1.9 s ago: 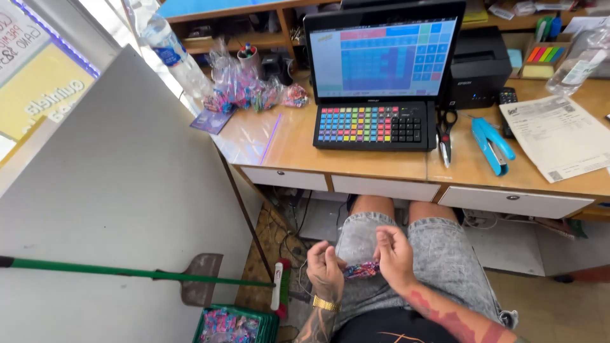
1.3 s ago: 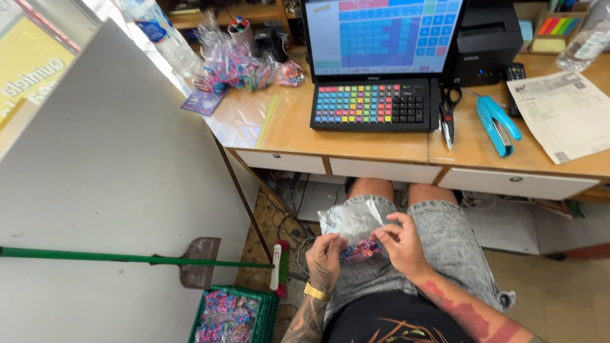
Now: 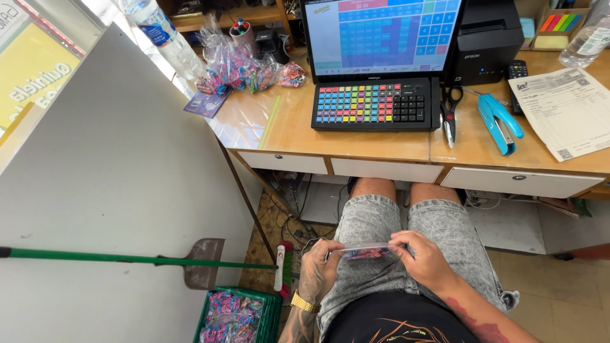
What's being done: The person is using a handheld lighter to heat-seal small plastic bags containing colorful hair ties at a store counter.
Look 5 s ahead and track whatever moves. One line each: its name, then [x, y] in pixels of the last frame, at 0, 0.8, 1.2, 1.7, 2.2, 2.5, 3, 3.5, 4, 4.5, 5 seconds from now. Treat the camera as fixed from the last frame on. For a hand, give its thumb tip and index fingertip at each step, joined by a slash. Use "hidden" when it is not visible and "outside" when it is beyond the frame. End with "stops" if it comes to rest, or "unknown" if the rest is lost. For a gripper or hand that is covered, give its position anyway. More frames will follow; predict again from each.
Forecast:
small clear bag of multicolored hair ties: [365, 252] [362, 252] [368, 253] [356, 256] [380, 256] [379, 253] [379, 253] [365, 262] [360, 262] [371, 261] [372, 263]
turquoise plier stapler: [499, 122] [499, 122] [499, 122] [499, 122] [499, 122] [499, 122] [499, 122] [499, 122] [499, 122] [499, 122] [506, 150]
left hand: [341, 250]/[342, 247] [336, 236]/[326, 231] [355, 251]/[355, 247] [333, 251]/[329, 251] [392, 264]/[370, 252] [385, 261]/[364, 256] [386, 264]/[366, 257] [358, 265]/[347, 260] [354, 261]/[349, 232] [367, 258]/[357, 265] [367, 254]/[365, 262]
right hand: [393, 250]/[391, 244] [385, 250]/[381, 241] [388, 250]/[381, 245] [385, 253]/[377, 248] [386, 256]/[379, 255] [383, 256]/[375, 242] [387, 256]/[373, 246] [382, 259]/[377, 255] [379, 258]/[373, 255] [451, 149]/[459, 132] [487, 158]/[501, 137]

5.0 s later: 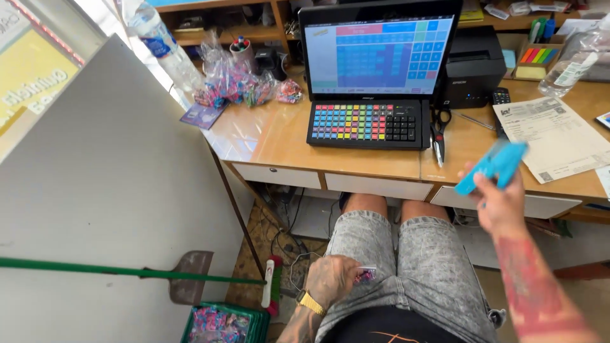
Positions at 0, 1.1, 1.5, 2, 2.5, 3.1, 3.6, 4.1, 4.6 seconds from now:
turquoise plier stapler: [494, 167] [388, 256] [387, 256] [387, 252] [376, 257] [387, 254] [385, 260] [388, 260] [382, 260]
left hand: [359, 266]/[357, 274] [362, 262]/[361, 263] [363, 261]/[359, 263] [361, 262]/[357, 264] [361, 265]/[358, 263] stops
right hand: [476, 174]/[489, 154] [399, 265]/[386, 241] [407, 259]/[390, 240] [408, 264]/[390, 238] [374, 269]/[367, 249] [402, 264]/[389, 240] [403, 264]/[391, 245] [408, 267]/[390, 246] [381, 270]/[373, 244]

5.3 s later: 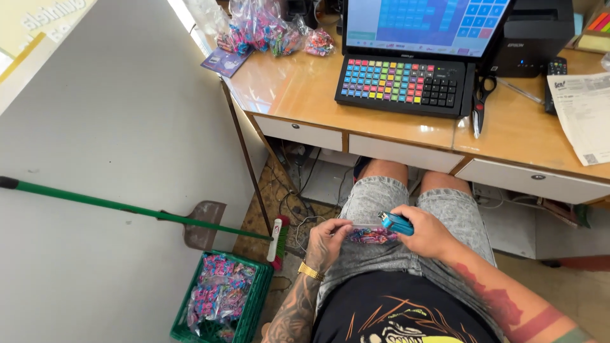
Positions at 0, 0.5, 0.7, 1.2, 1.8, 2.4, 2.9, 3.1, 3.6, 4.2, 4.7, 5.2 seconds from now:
small clear bag of multicolored hair ties: [372, 234] [366, 237] [367, 239] [367, 240] [374, 232] [366, 221] [217, 298] hidden hidden hidden hidden hidden
turquoise plier stapler: [397, 224] [380, 220] [378, 222] [373, 228] [416, 210] [436, 230] [429, 231] [428, 229] [528, 144] [527, 114] stops
small clear bag of mostly red hair ties: [318, 43] [318, 43] [318, 43] [318, 43] [318, 43] [318, 43] [318, 43] [318, 43] [318, 43] [308, 6] [381, 222] [365, 222]
left hand: [352, 227]/[353, 222] [353, 224]/[355, 223] [354, 224]/[355, 222] [353, 225]/[353, 224] [356, 226]/[355, 221] [372, 228]/[369, 223] [244, 270]/[245, 268] [241, 262]/[243, 265] [303, 28]/[290, 49] outside [360, 184]/[362, 182] [355, 205]/[357, 205]
right hand: [397, 235]/[389, 215] [394, 231]/[384, 205] [392, 234]/[382, 207] [388, 235]/[379, 213] [411, 224]/[410, 204] [425, 228]/[422, 217] [417, 228]/[415, 218] [415, 236]/[416, 217] [517, 158]/[535, 140] [498, 116]/[530, 92] [408, 188]/[404, 181] [400, 216]/[397, 209]

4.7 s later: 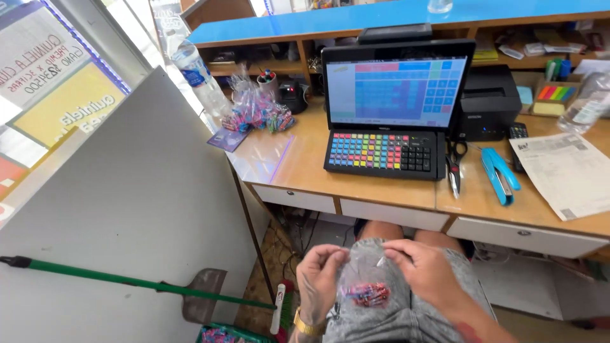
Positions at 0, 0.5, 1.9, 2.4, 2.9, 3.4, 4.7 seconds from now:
small clear bag of mostly red hair ties: [368, 289] [353, 289] [374, 281] [370, 294] [368, 291] [372, 289] [372, 293]
left hand: [341, 252]/[342, 251] [338, 274]/[340, 273] [362, 271]/[360, 274] [338, 270]/[343, 266] [337, 268]/[339, 264] [356, 286]/[355, 272] [344, 281]/[337, 278]
right hand: [386, 254]/[384, 247] [384, 281]/[382, 274] [386, 275]/[387, 252] [391, 258]/[383, 259] [393, 261]/[398, 251] [387, 280]/[382, 263] [396, 282]/[401, 281]

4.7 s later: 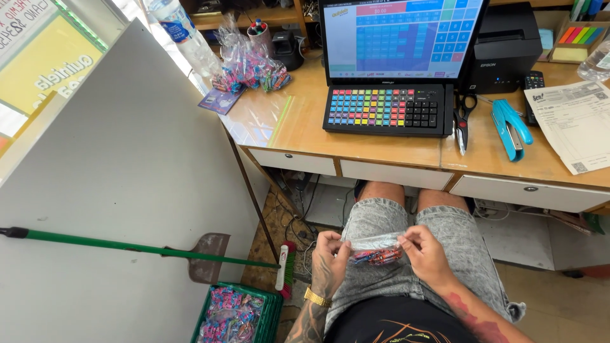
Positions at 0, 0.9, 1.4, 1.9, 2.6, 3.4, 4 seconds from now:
small clear bag of mostly red hair ties: [376, 252] [381, 257] [395, 259] [394, 258] [380, 262] [392, 263] [386, 265]
left hand: [347, 242]/[340, 239] [365, 249]/[366, 251] [405, 278]/[392, 242] [395, 271]/[378, 255] [373, 264]/[352, 260] [385, 262]/[379, 263] [390, 267]/[375, 265]
right hand: [400, 241]/[404, 240] [400, 256]/[395, 251] [402, 258]/[406, 263] [395, 260]/[388, 252] [398, 261]/[390, 259] [396, 260]/[391, 250] [504, 131]/[512, 134]

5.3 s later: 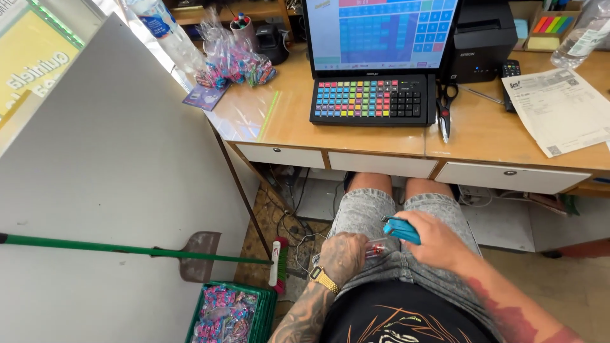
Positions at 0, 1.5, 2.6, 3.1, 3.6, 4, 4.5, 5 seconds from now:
turquoise plier stapler: [401, 230] [394, 242] [393, 238] [371, 236] [362, 245] [370, 235] [397, 232] [420, 234]
small clear bag of mostly red hair ties: [375, 249] [371, 251] [365, 250] [361, 252] [351, 255] [348, 249] [370, 248] [281, 259]
left hand: [372, 244]/[361, 250] [371, 246]/[363, 251] [342, 245]/[344, 242] [343, 243]/[344, 243] [342, 243]/[344, 243] [343, 244]/[344, 243] [369, 251]/[357, 226] [286, 255]/[285, 245]
right hand: [402, 243]/[394, 220] [413, 240]/[392, 226] [390, 249]/[383, 233] [384, 246]/[372, 224] [376, 241]/[367, 230] [386, 240]/[368, 224] [384, 242]/[383, 226] [407, 235]/[405, 224]

